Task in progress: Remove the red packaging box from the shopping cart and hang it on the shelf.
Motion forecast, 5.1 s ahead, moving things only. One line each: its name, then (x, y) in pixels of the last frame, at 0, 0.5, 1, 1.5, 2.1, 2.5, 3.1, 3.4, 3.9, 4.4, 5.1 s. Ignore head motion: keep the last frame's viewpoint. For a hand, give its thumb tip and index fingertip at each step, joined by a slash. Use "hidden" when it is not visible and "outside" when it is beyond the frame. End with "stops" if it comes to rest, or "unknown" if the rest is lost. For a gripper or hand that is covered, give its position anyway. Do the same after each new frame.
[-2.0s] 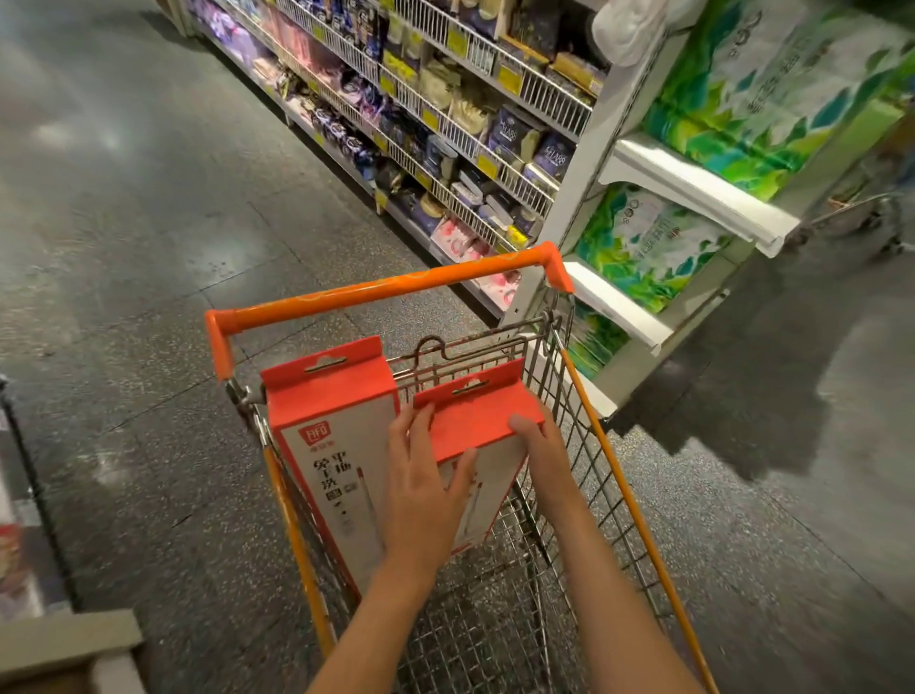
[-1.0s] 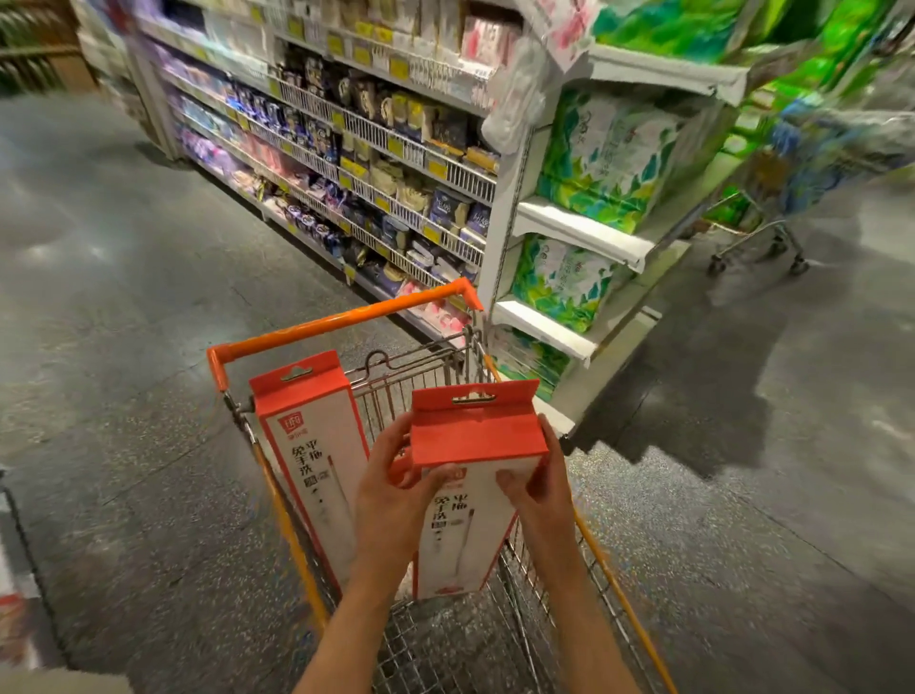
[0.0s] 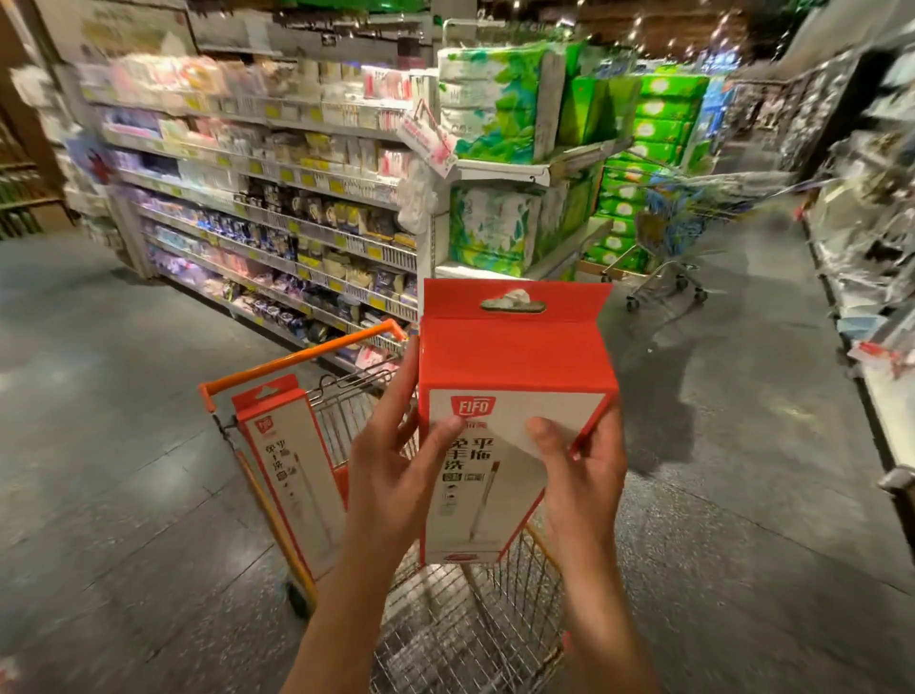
red and white mop box: (497, 426) (622, 494) outside hidden hidden hidden hidden hidden hidden hidden hidden
left hand: (459, 410)/(412, 336) (543, 476)/(504, 358) outside unknown
right hand: (541, 414)/(576, 371) (667, 527)/(777, 467) unknown

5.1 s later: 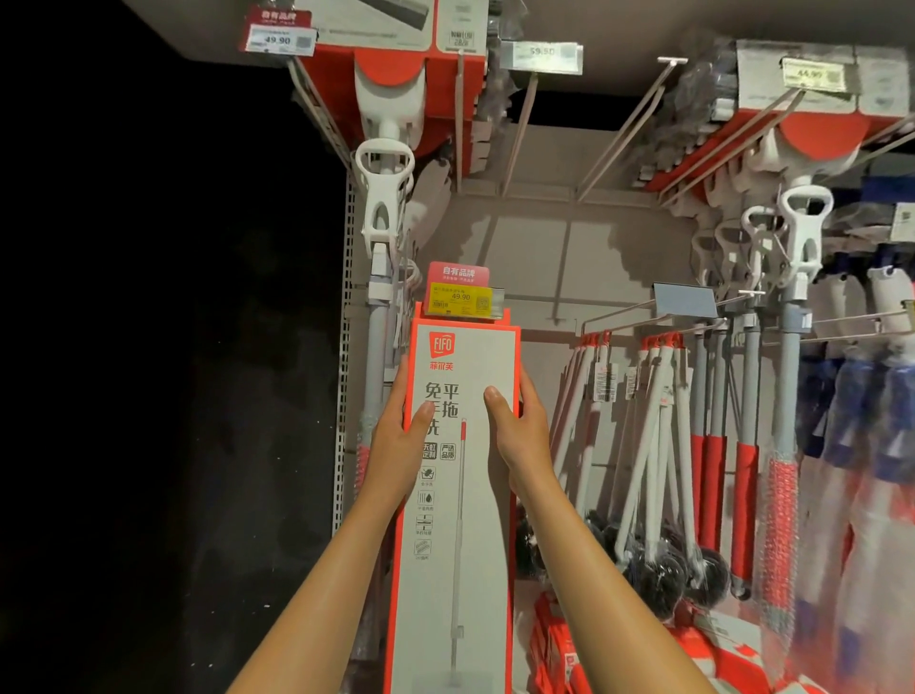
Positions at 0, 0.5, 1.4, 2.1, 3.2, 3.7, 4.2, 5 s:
red and white mop box: (459, 508) (454, 502) (461, 488) (461, 484) (426, 486) (426, 486) hidden hidden
left hand: (437, 400)/(410, 355) (438, 403)/(416, 366) (441, 411)/(424, 378) (446, 407)/(427, 374) (260, 686)/(229, 600) outside unknown
right hand: (491, 388)/(508, 359) (484, 395)/(499, 366) (479, 404)/(504, 376) (479, 423)/(503, 375) (319, 675)/(361, 585) outside unknown

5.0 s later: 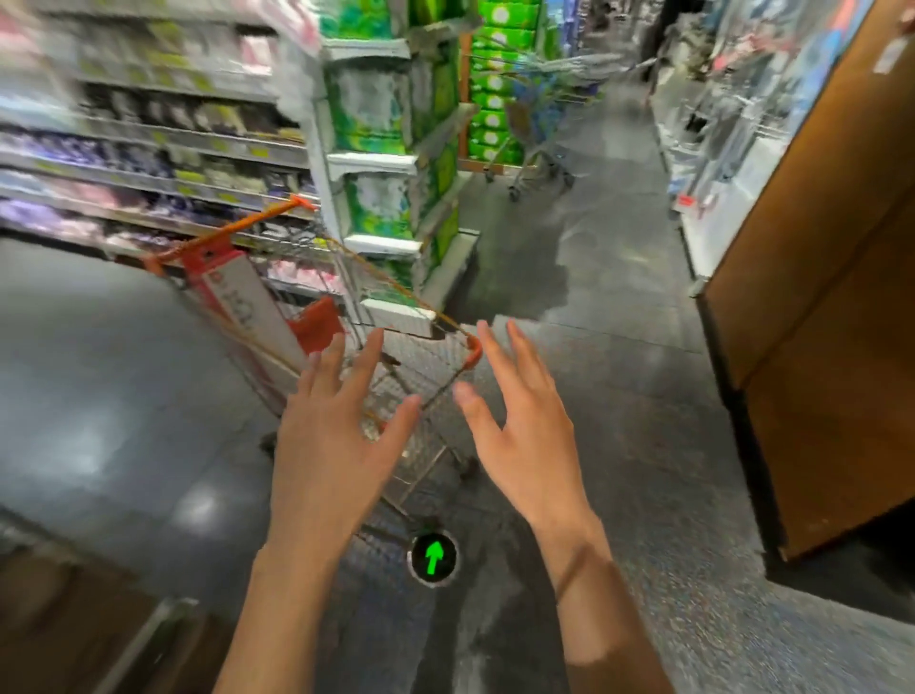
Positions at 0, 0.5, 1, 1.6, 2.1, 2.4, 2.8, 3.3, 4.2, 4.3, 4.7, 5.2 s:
red and white mop box: (250, 315) (250, 315) (250, 315) (250, 315) (250, 315) (253, 307) (254, 309) (261, 260) (357, 163) (383, 161) (518, 227) (670, 405)
left hand: (412, 393)/(378, 325) (207, 323)/(168, 282) (232, 241)/(190, 213) (231, 239)/(197, 230) (221, 262)/(181, 253) (225, 268)/(193, 266) (210, 268)/(190, 264) (220, 221)/(201, 212) (308, 122)/(291, 89) (330, 121)/(313, 84) (461, 177)/(459, 130) (653, 299)/(673, 252)
right hand: (455, 379)/(476, 316) (243, 316)/(272, 272) (254, 224)/(267, 194) (245, 216)/(253, 207) (227, 249)/(240, 229) (228, 262)/(244, 239) (231, 266)/(242, 247) (237, 212)/(258, 196) (340, 119)/(376, 86) (363, 118)/(406, 84) (503, 178)/(551, 134) (705, 352)/(820, 329)

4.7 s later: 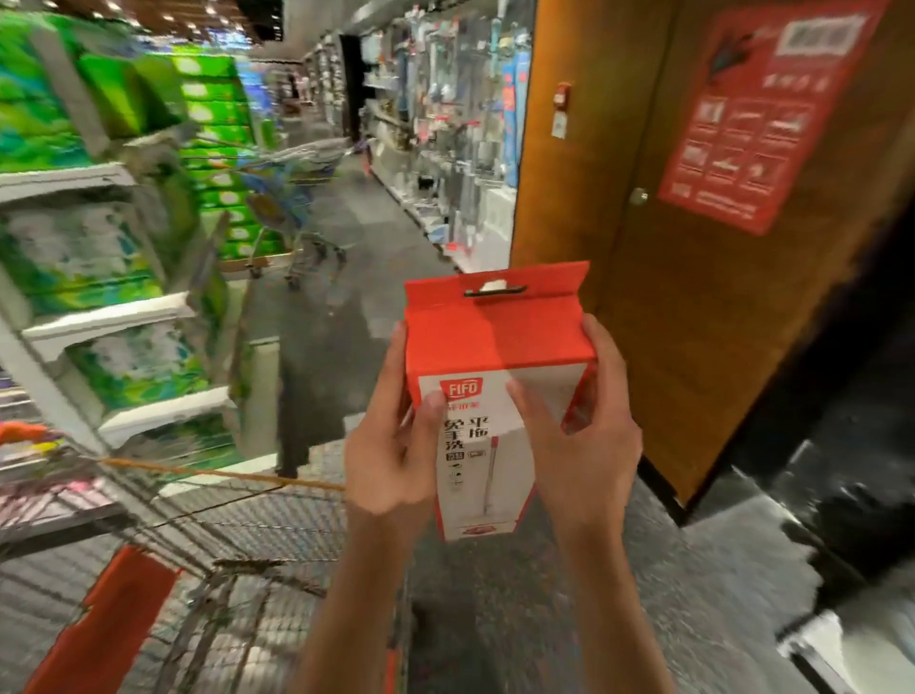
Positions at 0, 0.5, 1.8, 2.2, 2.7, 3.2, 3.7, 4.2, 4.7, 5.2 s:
red and white mop box: (490, 401) (779, 536) outside outside outside outside outside outside outside outside
left hand: (435, 392)/(399, 325) (798, 474)/(757, 399) outside outside outside outside outside outside outside outside
right hand: (511, 378)/(583, 314) (874, 508)/outside outside outside outside unknown

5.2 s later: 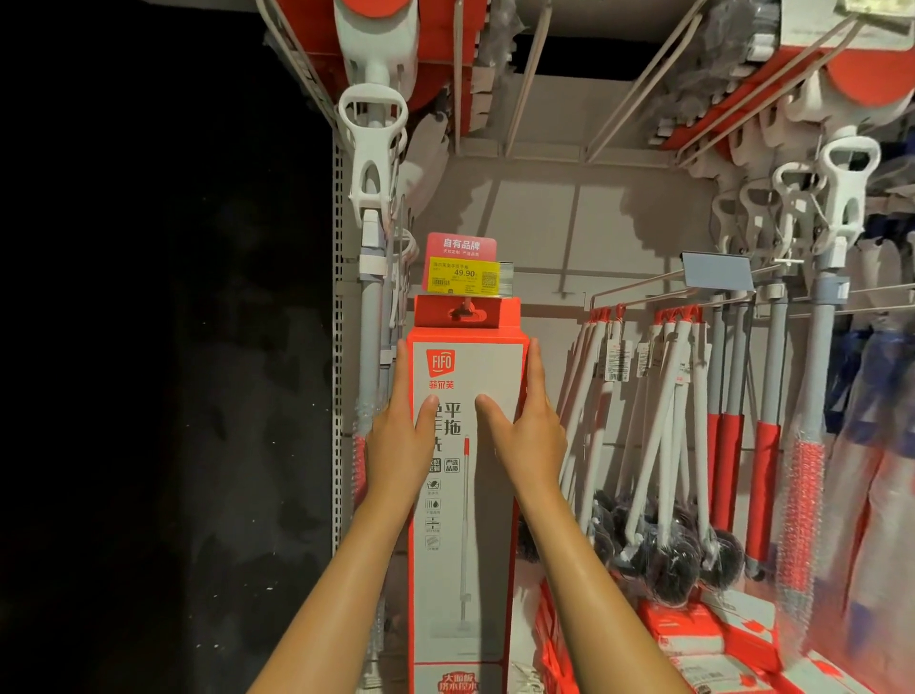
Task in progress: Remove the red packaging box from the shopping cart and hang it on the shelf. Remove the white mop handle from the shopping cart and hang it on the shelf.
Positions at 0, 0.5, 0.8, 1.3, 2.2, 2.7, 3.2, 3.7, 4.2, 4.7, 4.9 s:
left hand: (435, 393)/(403, 344) (443, 407)/(413, 353) (411, 502)/(369, 427) outside unknown
right hand: (481, 393)/(535, 337) (487, 415)/(533, 358) (471, 476)/(491, 409) outside/(223, 666) unknown

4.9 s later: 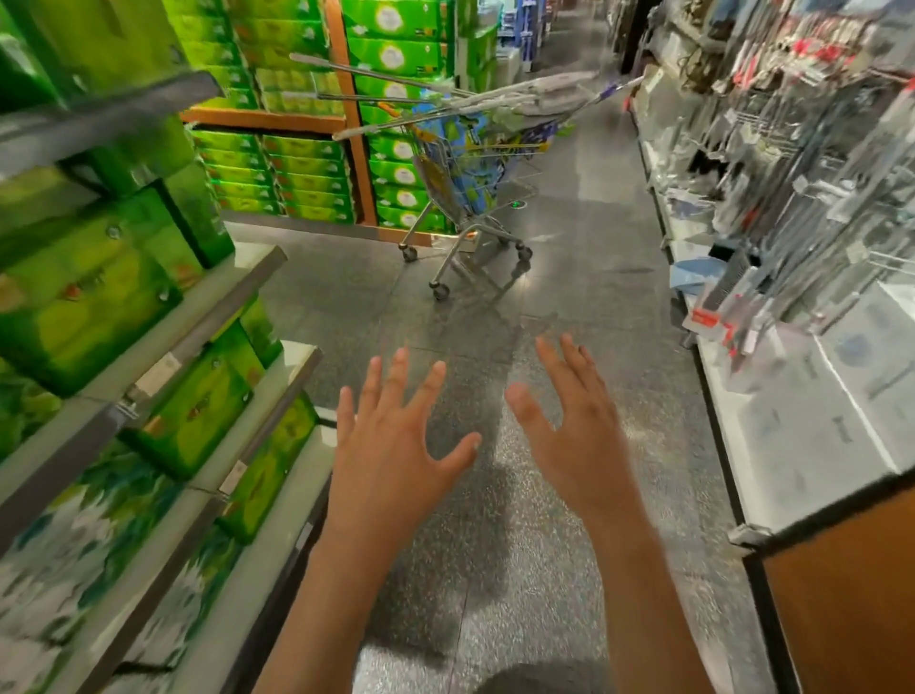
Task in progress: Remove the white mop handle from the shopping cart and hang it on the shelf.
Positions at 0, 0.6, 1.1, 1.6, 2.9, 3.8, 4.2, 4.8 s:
mop with white handle: (465, 109) (465, 109) (465, 109) (465, 109) (465, 109) (465, 109) (487, 100) (488, 87)
left hand: (479, 427)/(439, 347) (441, 202)/(418, 168) (483, 156)/(469, 133) (528, 98)/(513, 83) (509, 57)/(501, 48) (484, 86)/(477, 88) (488, 93)/(483, 96) (490, 83)/(485, 87)
right hand: (512, 386)/(539, 331) (460, 176)/(484, 163) (503, 141)/(521, 133) (546, 84)/(556, 82) (525, 51)/(530, 50) (501, 85)/(505, 90) (502, 92)/(504, 95) (504, 80)/(505, 81)

